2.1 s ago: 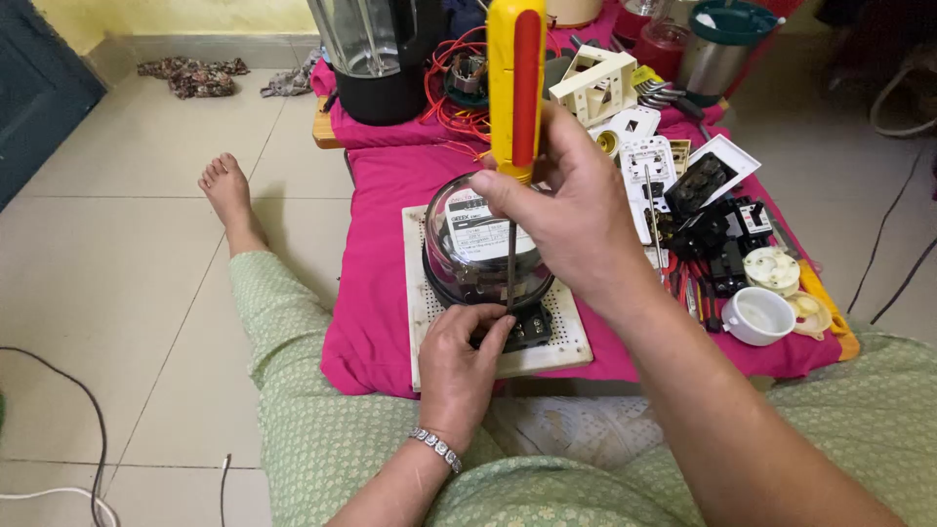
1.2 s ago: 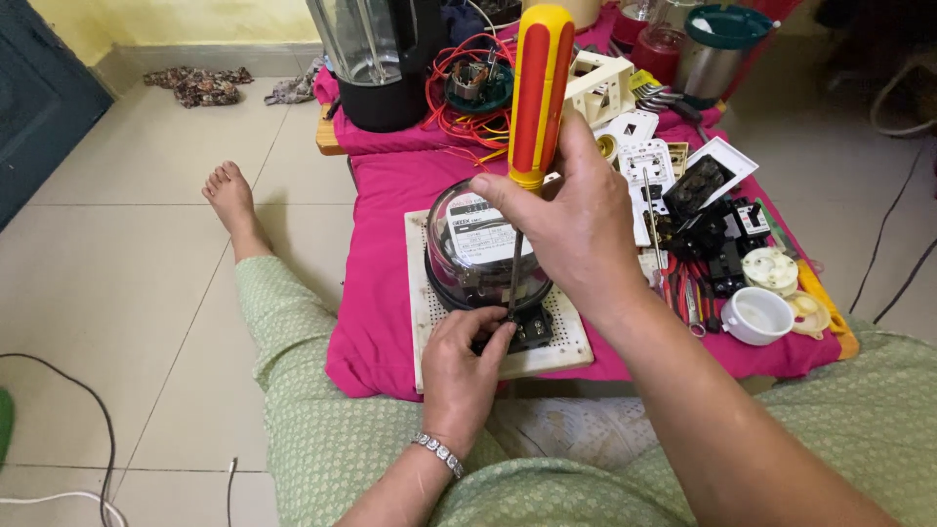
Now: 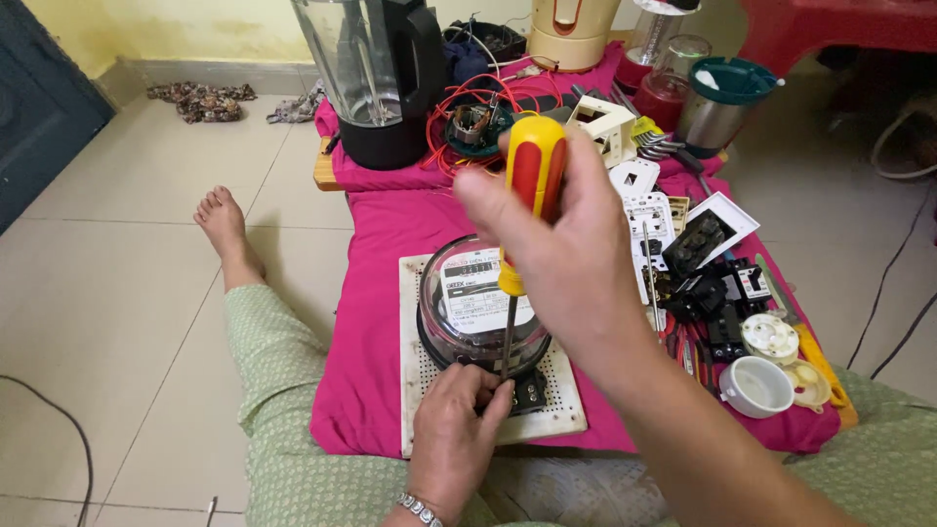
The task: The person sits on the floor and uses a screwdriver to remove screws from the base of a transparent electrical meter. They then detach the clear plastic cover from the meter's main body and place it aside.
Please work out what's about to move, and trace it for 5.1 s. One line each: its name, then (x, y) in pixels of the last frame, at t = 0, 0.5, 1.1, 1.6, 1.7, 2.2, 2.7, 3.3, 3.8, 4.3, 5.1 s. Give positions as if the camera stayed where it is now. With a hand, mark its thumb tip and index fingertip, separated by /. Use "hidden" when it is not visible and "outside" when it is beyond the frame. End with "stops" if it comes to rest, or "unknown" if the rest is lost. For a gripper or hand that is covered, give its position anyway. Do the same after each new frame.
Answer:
yellow and red handled screwdriver: (518, 256) (512, 257) (503, 248) (507, 256) (500, 262) (512, 250) (616, 205) (635, 261) (602, 270) (597, 265) (578, 264)
left hand: (503, 393)/(490, 400) (504, 392)/(489, 400) (506, 390)/(489, 397) (505, 391)/(494, 397) (505, 393)/(493, 397) (503, 391)/(492, 391) (489, 394)/(485, 389) (483, 385)/(481, 386) (484, 390)/(484, 389) (479, 392)/(475, 391) (448, 364)/(411, 330)
right hand: (477, 185)/(501, 147) (476, 164)/(497, 171) (460, 170)/(452, 152) (459, 193)/(482, 205) (454, 194)/(470, 209) (476, 146)/(494, 153) (654, 120)/(637, 106) (682, 297)/(677, 298) (618, 306)/(627, 288) (604, 301)/(610, 277) (567, 268)/(575, 255)

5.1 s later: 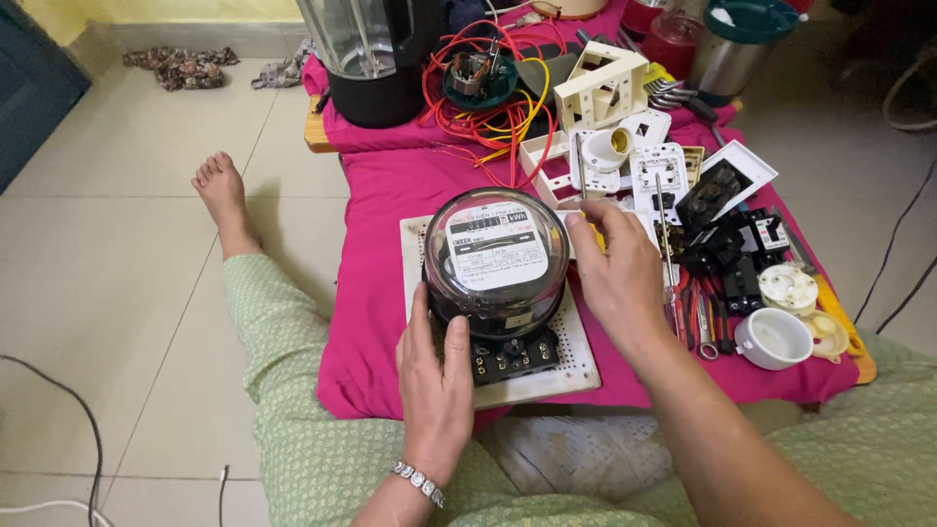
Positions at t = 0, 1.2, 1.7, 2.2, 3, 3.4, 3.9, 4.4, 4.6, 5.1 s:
yellow and red handled screwdriver: (589, 215) (607, 199) (615, 199) stops
electric meter with clear dome cover: (493, 269) (494, 268) (494, 270) (480, 253) (495, 235) (495, 228) (492, 226) (487, 214) (494, 207) (498, 207)
long thin screwdriver with translucent red handle: (668, 258) (668, 258) (668, 258) (668, 258) (668, 258) (668, 258) (668, 258) (668, 258) (668, 258) (708, 261)
left hand: (458, 322)/(419, 291) (472, 321)/(420, 286) (463, 270)/(423, 263) (495, 243)/(403, 228) (520, 271)/(482, 165) (557, 272)/(511, 142) (528, 282)/(529, 169) (522, 262)/(530, 165) (532, 275)/(547, 180) (529, 270)/(538, 171)
right hand: (576, 221)/(584, 210) (598, 226)/(603, 203) (562, 215)/(554, 243) (516, 194)/(527, 220) (557, 216)/(539, 238) (556, 261)/(527, 252) (551, 278)/(541, 261) (548, 265)/(549, 223) (610, 276)/(621, 270) (687, 295)/(698, 279)

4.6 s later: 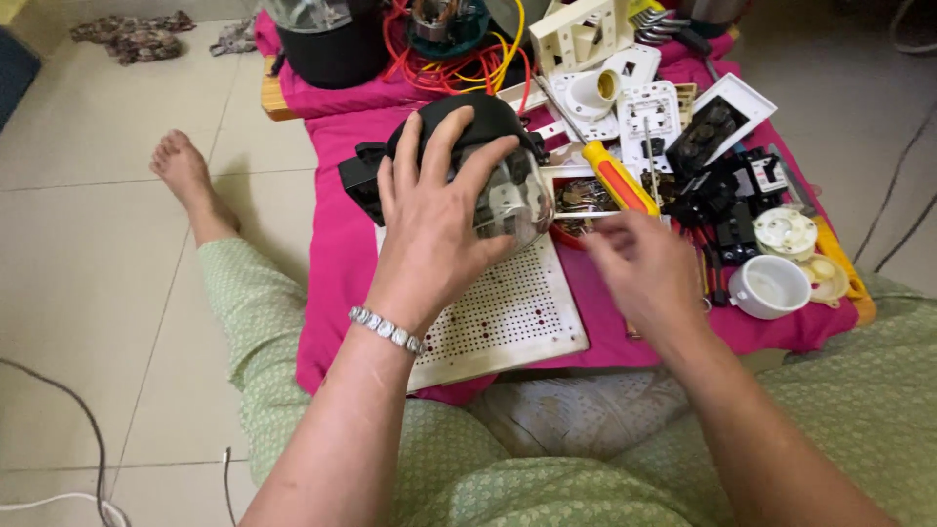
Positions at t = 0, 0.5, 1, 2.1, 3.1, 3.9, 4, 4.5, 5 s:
long thin screwdriver with translucent red handle: (656, 202) (676, 229) (636, 254) (611, 248) (605, 252) (594, 251) (593, 249) (595, 250) (600, 254)
left hand: (505, 249)/(512, 145) (502, 244)/(502, 134) (507, 233)/(460, 85) (510, 232)/(494, 126) (510, 234)/(497, 132) (502, 231)/(491, 127) stops
right hand: (592, 243)/(603, 235) (674, 257)/(686, 239) (638, 287)/(625, 242) (652, 281)/(606, 259) (613, 297)/(613, 260) (628, 274)/(631, 292) (623, 277)/(579, 234) (632, 277)/(586, 245) (624, 277)/(589, 250)

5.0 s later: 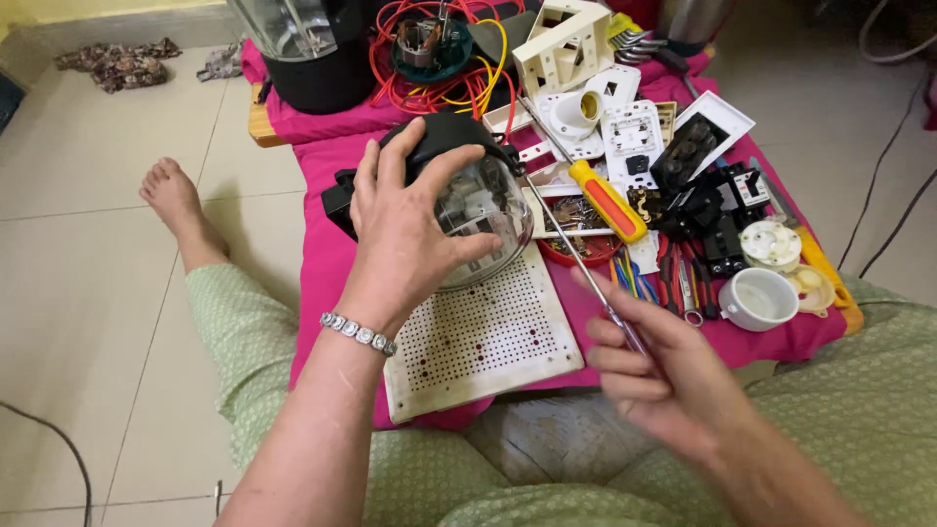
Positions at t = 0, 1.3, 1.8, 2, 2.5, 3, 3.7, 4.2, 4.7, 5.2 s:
long thin screwdriver with translucent red handle: (593, 281) (585, 278) (586, 276) (600, 263) (599, 265) (601, 270) (593, 278) (596, 274) (603, 265) (601, 262)
right hand: (617, 300)/(581, 272) (599, 307)/(570, 260) (616, 298)/(578, 258) (615, 315)/(605, 244) (611, 308)/(600, 243) (603, 304)/(597, 242) (616, 302)/(590, 256) (604, 302)/(589, 258) (607, 312)/(599, 252) (613, 310)/(603, 250)

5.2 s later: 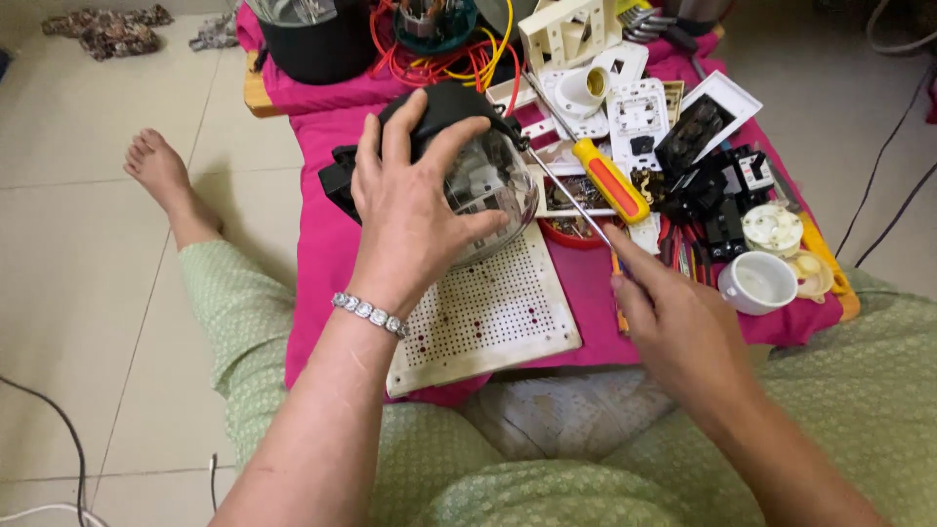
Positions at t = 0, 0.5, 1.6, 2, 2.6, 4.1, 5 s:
left hand: (501, 233)/(482, 128) (501, 231)/(484, 126) (506, 231)/(484, 110) (507, 225)/(488, 112) (507, 228)/(487, 116) (507, 224)/(483, 107) (508, 220)/(493, 103)
right hand: (618, 291)/(609, 231) (623, 287)/(611, 229) (628, 279)/(618, 226) (647, 270)/(605, 246) (634, 274)/(591, 240) (632, 271)/(608, 239) (630, 278)/(625, 225)

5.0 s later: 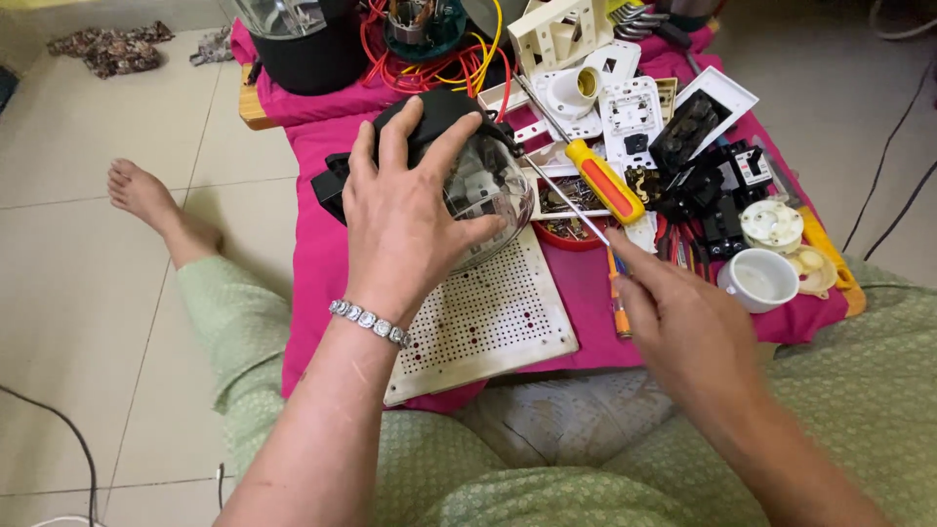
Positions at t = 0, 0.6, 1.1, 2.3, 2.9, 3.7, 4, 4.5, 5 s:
long thin screwdriver with translucent red handle: (608, 246) (604, 261) (600, 260) (596, 261) (602, 256) (615, 251) (607, 262) (589, 261) (595, 259)
right hand: (621, 287)/(614, 233) (619, 288)/(603, 252) (625, 284)/(601, 252) (625, 282)/(592, 259) (619, 282)/(601, 252) (629, 287)/(616, 254) (647, 274)/(592, 266) (624, 286)/(595, 264) (628, 280)/(593, 264)

